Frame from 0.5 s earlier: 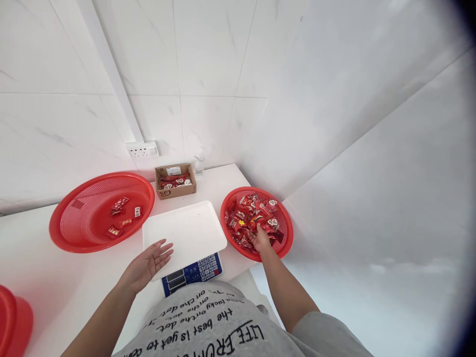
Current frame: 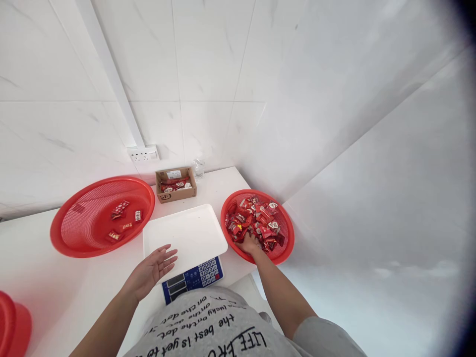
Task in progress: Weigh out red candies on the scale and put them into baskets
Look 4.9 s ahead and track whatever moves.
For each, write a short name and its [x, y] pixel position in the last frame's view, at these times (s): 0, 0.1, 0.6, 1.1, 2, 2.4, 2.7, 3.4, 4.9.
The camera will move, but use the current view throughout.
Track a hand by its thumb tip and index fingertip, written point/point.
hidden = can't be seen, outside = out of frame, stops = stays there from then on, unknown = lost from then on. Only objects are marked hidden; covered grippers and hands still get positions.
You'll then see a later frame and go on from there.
small orange-red candy packet: hidden hidden hidden [207, 237] [188, 232] stops
red and white candy packet: hidden hidden hidden [195, 247] [173, 250] [167, 253] stops
red candy packet: hidden hidden hidden [206, 253] [188, 248] [192, 250] stops
left hand: [167, 250]/[170, 243] [168, 250]/[170, 244] [169, 253]/[171, 248] [195, 245]/[197, 243] [172, 251]/[168, 245] [192, 265]/[195, 245] [203, 266]/[207, 245] [194, 270]/[200, 251] [194, 274]/[200, 252]
right hand: [233, 243]/[246, 231] [235, 245]/[245, 231] [244, 235]/[248, 235] [204, 243]/[209, 238] [199, 249]/[196, 235] [236, 231]/[234, 225] [247, 244]/[247, 241] [243, 247]/[250, 238] [218, 235]/[217, 230]

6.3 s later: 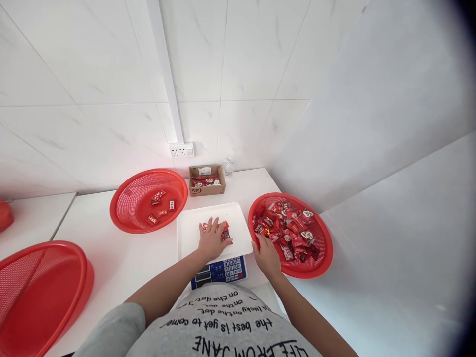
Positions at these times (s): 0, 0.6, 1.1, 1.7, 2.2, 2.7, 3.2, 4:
red plastic basket: [149, 200] [149, 200] [149, 200] [147, 200] [101, 207] [45, 226] stops
red plastic basket: [36, 297] [36, 297] [36, 297] [36, 297] [36, 297] [57, 312] [100, 289] [133, 226]
dark red candy packet: [225, 234] [218, 244] [216, 244] stops
left hand: [230, 238]/[225, 222] [222, 243]/[227, 231] [224, 249]/[229, 236] [167, 226]/[173, 219] [138, 227]/[135, 219] [139, 260]/[118, 252] [166, 270]/[159, 246] [159, 250]/[163, 236]

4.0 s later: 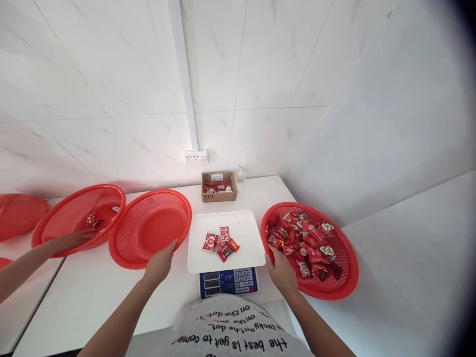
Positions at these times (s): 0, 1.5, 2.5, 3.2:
red plastic basket: [151, 228] [149, 210] stops
red candy packet: [210, 242] [210, 242] hidden [197, 217]
dark red candy packet: [225, 252] [225, 252] [228, 252] [197, 217]
left hand: [171, 253]/[176, 239] [192, 249]/[193, 241] [232, 258]/[231, 239] [198, 220]/[200, 217]

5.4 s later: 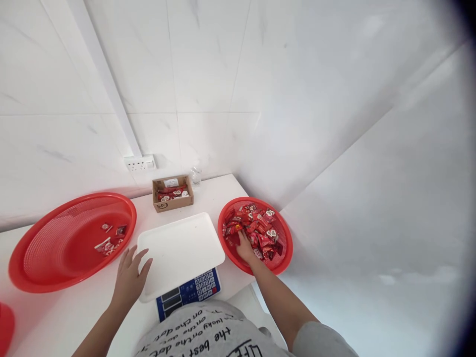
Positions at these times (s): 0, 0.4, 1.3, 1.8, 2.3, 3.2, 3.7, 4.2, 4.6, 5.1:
left hand: [148, 260]/[148, 252] [149, 264]/[149, 255] [169, 259]/[167, 252] [184, 257]/[181, 250] [190, 261]/[187, 253] [169, 269]/[171, 260] [158, 278]/[160, 269] [152, 279]/[155, 269] [157, 274]/[157, 265] [185, 267]/[185, 258]
right hand: [238, 244]/[237, 229] [229, 228]/[234, 215] [260, 237]/[258, 228] [252, 240]/[248, 233] unknown

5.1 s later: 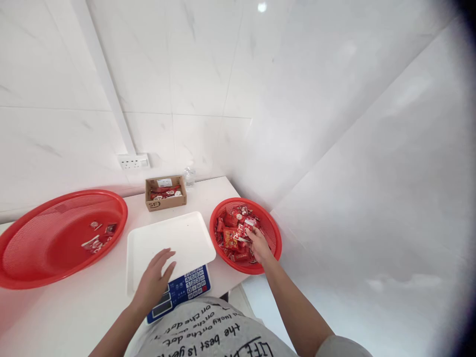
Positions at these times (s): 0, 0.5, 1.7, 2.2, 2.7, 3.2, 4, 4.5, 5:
red candy packet with white logo: [249, 231] [193, 251] [180, 256] [180, 258] [186, 252] [182, 246] [179, 252] [153, 265] [159, 271]
red and white candy packet: [242, 234] [181, 254] [170, 260] [168, 263] [160, 260] [156, 258] [156, 253] stops
left hand: [174, 262]/[176, 253] [178, 257]/[182, 253] [169, 254]/[169, 256] [170, 254]/[171, 258] [164, 257]/[161, 252] [157, 259]/[153, 246] [178, 261]/[184, 257] [147, 260]/[152, 265] [161, 265]/[158, 270]
right hand: [246, 228]/[246, 227] [188, 253]/[190, 249] [178, 261]/[179, 254] [180, 261]/[183, 263] [187, 259]/[187, 251] [213, 250]/[213, 243] [233, 253]/[233, 249] stops

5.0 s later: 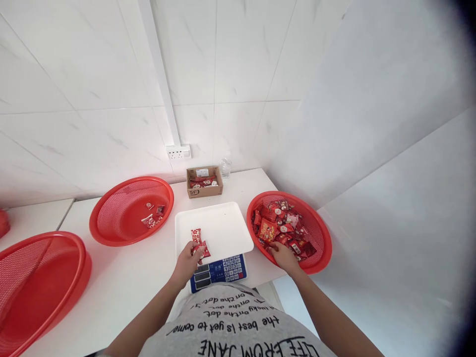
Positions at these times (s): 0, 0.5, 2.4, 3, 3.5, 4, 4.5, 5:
red candy packet with white logo: [202, 251] [206, 248] [210, 241] stops
left hand: [204, 246]/[202, 250] [199, 247]/[199, 242] [199, 250]/[195, 234] [204, 247]/[201, 232] stops

